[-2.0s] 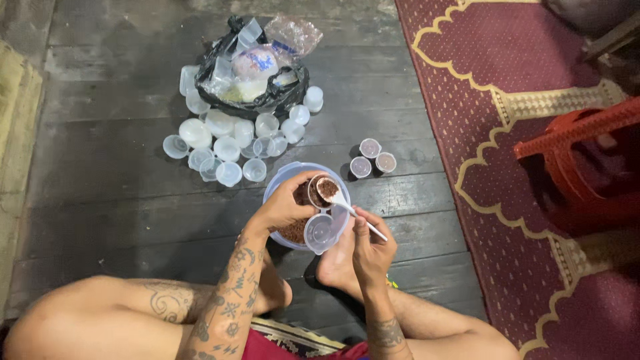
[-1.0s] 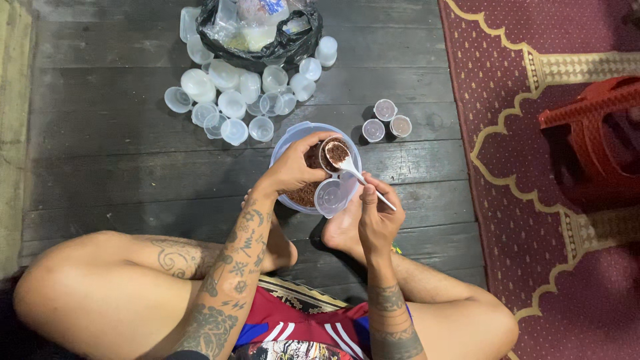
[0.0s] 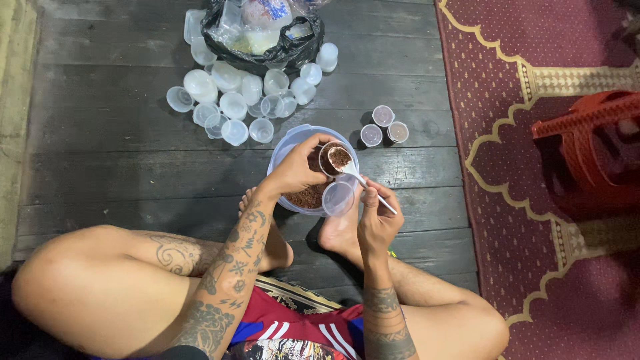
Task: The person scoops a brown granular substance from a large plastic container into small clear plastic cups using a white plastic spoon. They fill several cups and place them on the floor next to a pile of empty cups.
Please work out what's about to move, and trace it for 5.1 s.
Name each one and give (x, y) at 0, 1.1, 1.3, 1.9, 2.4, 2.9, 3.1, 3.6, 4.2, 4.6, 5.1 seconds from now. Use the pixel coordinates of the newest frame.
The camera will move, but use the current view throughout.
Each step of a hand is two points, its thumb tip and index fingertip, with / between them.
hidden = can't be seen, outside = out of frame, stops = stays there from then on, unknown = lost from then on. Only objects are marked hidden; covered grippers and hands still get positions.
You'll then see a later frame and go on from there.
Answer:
small clear plastic cup with hinged lid: (334, 160) (335, 161) (333, 161) (333, 161) (331, 159) (332, 160) (333, 161) (331, 160) (332, 167) (319, 173) (318, 170)
white plastic spoon: (362, 181) (361, 181) (360, 182) (357, 183) (356, 179) (357, 178) (357, 183) (356, 182) (357, 185) (343, 188) (341, 187)
left hand: (329, 184)/(341, 145) (328, 183)/(343, 145) (324, 182)/(343, 145) (324, 182)/(342, 145) (323, 182)/(341, 146) (324, 182)/(341, 146) (326, 184)/(342, 146) (325, 183)/(342, 147) (327, 191)/(341, 153) (314, 198)/(323, 160) (313, 192)/(322, 156)
right hand: (371, 191)/(370, 185) (370, 193)/(368, 186) (367, 193)/(366, 187) (366, 192)/(365, 187) (365, 186)/(362, 180) (366, 187)/(362, 181) (365, 192)/(361, 185) (361, 191)/(360, 184) (365, 192)/(363, 187) (351, 195)/(349, 190) (348, 195)/(346, 189)

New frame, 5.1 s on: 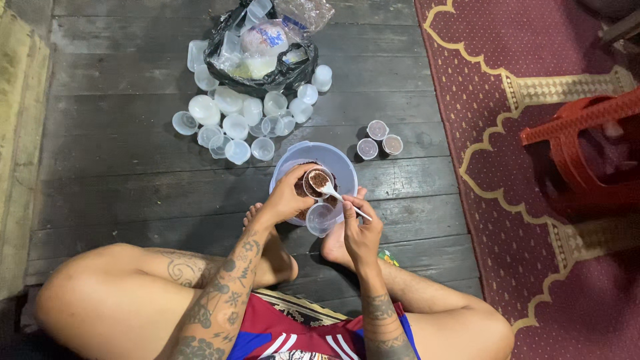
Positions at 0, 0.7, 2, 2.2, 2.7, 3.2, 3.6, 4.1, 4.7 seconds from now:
left hand: (314, 204)/(320, 170) (322, 204)/(321, 169) (309, 180)/(321, 158) (308, 178)/(319, 159) (305, 176)/(320, 164) (300, 170)/(319, 169) (301, 169)/(319, 171) stops

